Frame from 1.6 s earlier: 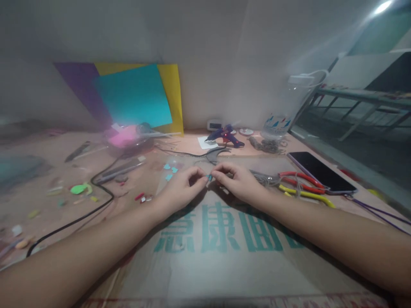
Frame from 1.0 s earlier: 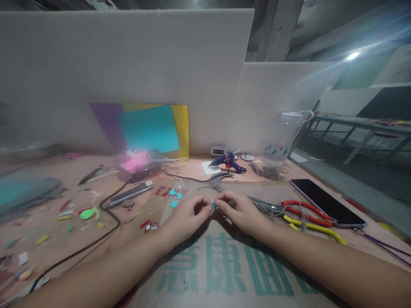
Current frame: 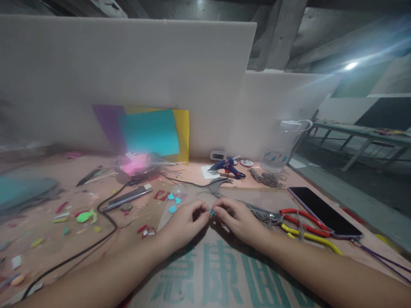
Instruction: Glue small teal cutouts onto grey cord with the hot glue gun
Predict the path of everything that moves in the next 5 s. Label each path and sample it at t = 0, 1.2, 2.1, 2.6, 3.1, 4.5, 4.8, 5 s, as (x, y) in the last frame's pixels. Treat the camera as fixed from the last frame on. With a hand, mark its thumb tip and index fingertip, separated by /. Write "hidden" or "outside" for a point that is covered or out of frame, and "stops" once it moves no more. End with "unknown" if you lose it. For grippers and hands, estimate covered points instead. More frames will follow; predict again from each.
left hand: (210, 213)/(208, 220) (210, 213)/(210, 220) (209, 212)/(210, 212) (209, 210)/(209, 213) (206, 205)/(205, 210) (209, 209)/(208, 214) (208, 207)/(207, 212) (208, 207)/(211, 207)

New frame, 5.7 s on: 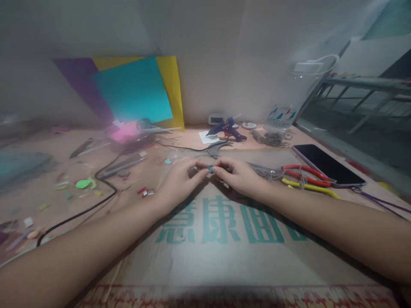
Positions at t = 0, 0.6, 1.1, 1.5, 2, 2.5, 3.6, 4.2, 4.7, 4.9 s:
right hand: (213, 169)/(214, 175) (213, 168)/(212, 175) (213, 166)/(214, 175) (212, 166)/(213, 171) (214, 164)/(213, 171) (212, 168)/(211, 172) (211, 168)/(212, 173) (227, 181)/(221, 175) unknown

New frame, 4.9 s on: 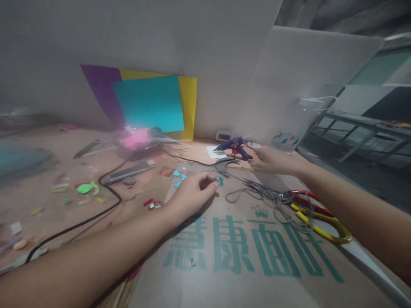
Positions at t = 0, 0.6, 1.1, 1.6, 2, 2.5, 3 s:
dark blue hot glue gun: (233, 146) (242, 143) (240, 138) (228, 138) (252, 138) (262, 182) (261, 184)

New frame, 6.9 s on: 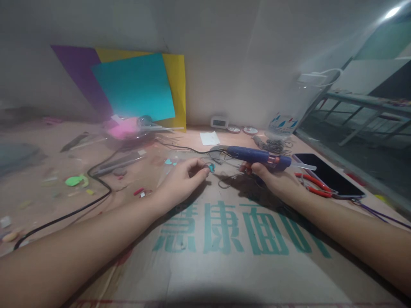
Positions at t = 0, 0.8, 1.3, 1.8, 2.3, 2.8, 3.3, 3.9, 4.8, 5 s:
dark blue hot glue gun: (259, 157) (239, 126) (221, 127) (224, 129) stops
right hand: (249, 162)/(244, 170) (235, 134)/(237, 135) (220, 133)/(222, 135) (225, 150)/(227, 143) (221, 160)/(216, 160) (213, 176)/(213, 177) (217, 170)/(217, 173) (216, 177)/(216, 180) (216, 173)/(216, 177) (216, 174)/(214, 175)

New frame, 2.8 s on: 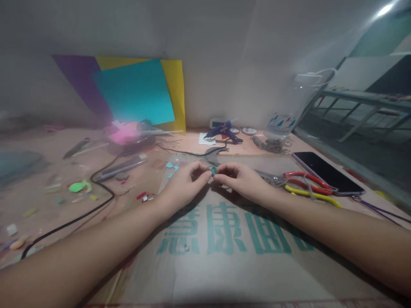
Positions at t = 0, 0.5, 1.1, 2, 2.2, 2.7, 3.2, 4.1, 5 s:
small teal cutout piece: (214, 171) (214, 171) (212, 177) (213, 175) (214, 174) (214, 177) (212, 182) (214, 178) (215, 178)

